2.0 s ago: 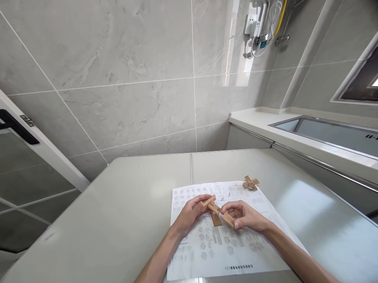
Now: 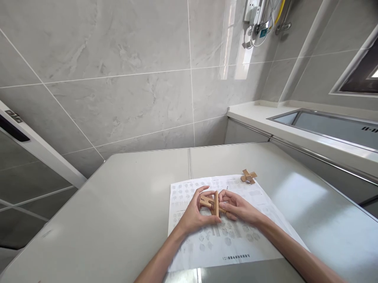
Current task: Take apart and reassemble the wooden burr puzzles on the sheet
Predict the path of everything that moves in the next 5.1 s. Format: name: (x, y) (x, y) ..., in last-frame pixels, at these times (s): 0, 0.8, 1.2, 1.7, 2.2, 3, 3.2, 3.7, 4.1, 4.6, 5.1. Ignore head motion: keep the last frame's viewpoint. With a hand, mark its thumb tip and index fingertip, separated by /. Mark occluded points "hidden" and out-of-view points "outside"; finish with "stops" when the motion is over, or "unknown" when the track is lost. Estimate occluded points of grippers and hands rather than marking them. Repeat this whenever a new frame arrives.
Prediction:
dark wooden cross puzzle: (216, 204) (215, 204) (215, 204) (216, 204) (216, 203) (220, 191) (220, 191) (222, 189) (219, 195) (224, 201) (227, 203)
dark flat notched wooden piece: hidden hidden hidden hidden hidden (213, 208) (211, 203) (207, 197) (215, 208) (220, 213) (223, 215)
left hand: (223, 224)/(210, 187) (223, 223)/(208, 186) (222, 223)/(208, 186) (223, 224)/(209, 186) (220, 217)/(209, 186) (222, 223)/(213, 196) (221, 216)/(208, 190) (218, 210)/(203, 184) (225, 226)/(211, 191) (228, 231)/(220, 197) (228, 235)/(223, 203)
right hand: (220, 204)/(221, 203) (219, 204)/(219, 204) (220, 204)/(220, 204) (220, 204)/(221, 205) (220, 203)/(221, 204) (225, 190)/(226, 193) (225, 190)/(226, 192) (227, 186)/(227, 190) (223, 190)/(223, 195) (223, 195)/(225, 200) (225, 196)/(230, 203)

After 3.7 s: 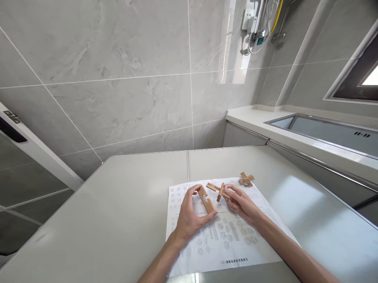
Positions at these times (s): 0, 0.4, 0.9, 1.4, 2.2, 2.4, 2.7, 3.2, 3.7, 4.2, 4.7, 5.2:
dark wooden cross puzzle: (220, 192) (217, 198) (222, 204) (225, 206) (224, 214) (222, 216) (221, 217) (219, 205) (215, 206) (215, 204) (216, 206) (217, 207)
dark flat notched wooden piece: (206, 200) (214, 211) (219, 216) (221, 218) (220, 217) (219, 219) (221, 220) hidden hidden hidden hidden hidden
left hand: (216, 213)/(201, 187) (224, 229)/(210, 194) (226, 235)/(218, 200) (227, 238)/(222, 206) (226, 237)/(221, 200) (229, 242)/(223, 201) (232, 251)/(218, 198) (212, 204)/(215, 205) (211, 202)/(212, 208) (210, 201)/(212, 207) (210, 202)/(211, 208) (212, 205)/(212, 193)
right hand: (225, 189)/(225, 193) (221, 193)/(221, 198) (222, 198)/(224, 203) (224, 199)/(228, 206) (223, 206)/(226, 213) (224, 209)/(223, 214) (224, 210)/(220, 214) (221, 202)/(218, 206) (222, 209)/(212, 188) (219, 215)/(212, 190) (219, 222)/(210, 193) (218, 223)/(211, 193)

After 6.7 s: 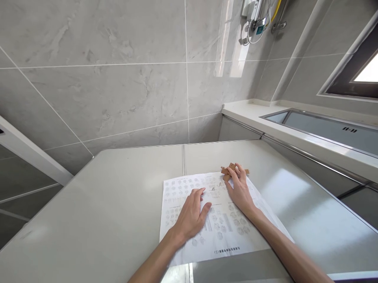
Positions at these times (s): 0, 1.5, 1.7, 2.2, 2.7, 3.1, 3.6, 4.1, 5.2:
light wooden burr puzzle: (245, 171) (245, 171) (245, 171) (245, 171) (245, 171) (242, 170) (240, 170) (231, 171) (209, 204)
left hand: (209, 203)/(207, 190) (205, 207)/(209, 210) (204, 207)/(209, 210) (205, 208)/(210, 210) (205, 208)/(210, 210) (205, 208)/(211, 210) (205, 208)/(210, 210) (207, 206)/(210, 203) (219, 222)/(214, 189)
right hand: (228, 180)/(225, 169) (218, 197)/(216, 204) (218, 197)/(216, 204) (218, 197)/(217, 205) (218, 198)/(217, 205) (238, 177)/(236, 178) (244, 168)/(245, 171) (238, 170)/(236, 171) (212, 208)/(207, 208)

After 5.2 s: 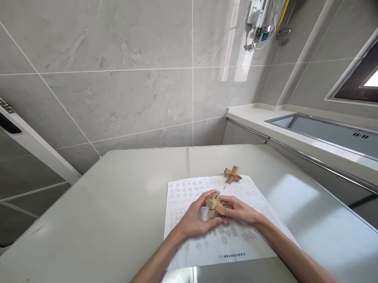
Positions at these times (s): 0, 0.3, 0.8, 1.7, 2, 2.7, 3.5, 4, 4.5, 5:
light wooden burr puzzle: (215, 206) (211, 201) (214, 208) (217, 210) (220, 216) (219, 202) (217, 207) (216, 206) (216, 206) (215, 198)
left hand: (224, 225)/(219, 192) (221, 215)/(214, 191) (221, 222)/(219, 197) (227, 228)/(223, 198) (219, 220)/(230, 203) (220, 214)/(217, 192) (221, 219)/(218, 196) (222, 219)/(216, 196) (222, 219)/(216, 196) (219, 213)/(209, 189)
right hand: (218, 210)/(212, 211) (215, 205)/(211, 201) (219, 208)/(216, 211) (221, 208)/(216, 214) (221, 204)/(222, 213) (223, 196)/(222, 204) (219, 198)/(220, 209) (219, 197)/(218, 208) (220, 197)/(220, 208) (222, 191)/(222, 200)

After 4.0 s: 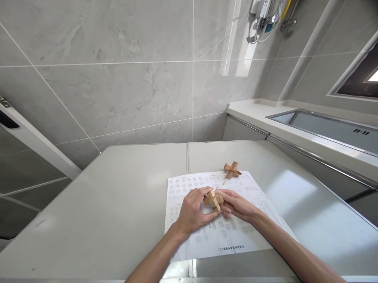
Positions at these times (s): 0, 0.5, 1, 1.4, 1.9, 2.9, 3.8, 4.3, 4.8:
light wooden burr puzzle: (214, 200) (214, 199) (214, 192) (215, 186) (215, 185) (210, 187) (205, 194) (194, 187) (178, 181)
light notched wooden piece: hidden hidden (207, 195) (182, 179) (172, 182) stops
left hand: (220, 212)/(214, 190) (220, 212)/(214, 191) (217, 206)/(208, 183) (187, 182)/(180, 173) (178, 183)/(175, 171) (210, 193)/(205, 204) (211, 208)/(205, 182) (202, 194)/(199, 180) (187, 184)/(181, 174)
right hand: (217, 191)/(217, 202) (218, 191)/(218, 202) (220, 185)/(220, 195) (221, 181)/(221, 191) (222, 181)/(221, 191) (214, 191)/(215, 193) (213, 192)/(211, 198) (213, 192)/(211, 198) (213, 195)/(211, 201)

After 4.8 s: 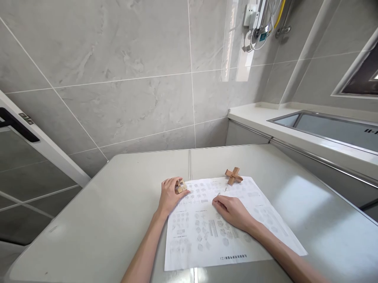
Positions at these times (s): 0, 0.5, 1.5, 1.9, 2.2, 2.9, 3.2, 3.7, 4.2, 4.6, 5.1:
dark wooden cross puzzle: (234, 176) (234, 176) (233, 176) (229, 178) (220, 185) (207, 204) (208, 204) (211, 200) (218, 184) (213, 192) (211, 204)
left hand: (189, 191)/(183, 180) (187, 190)/(181, 179) (211, 213)/(211, 217) (210, 213)/(210, 218) (209, 207)/(209, 207) (216, 220)/(209, 190) (218, 222)/(209, 190) (215, 212)/(214, 203) (203, 198)/(205, 199) (204, 201)/(204, 193) (203, 205)/(208, 203)
right hand: (215, 202)/(214, 208) (215, 203)/(214, 210) (235, 181)/(239, 175) (234, 179)/(233, 181) (227, 183)/(230, 192) (217, 200)/(221, 205) (216, 202)/(215, 203) (216, 199)/(219, 200) (225, 185)/(224, 188) (220, 191)/(221, 193) (218, 205)/(213, 200)

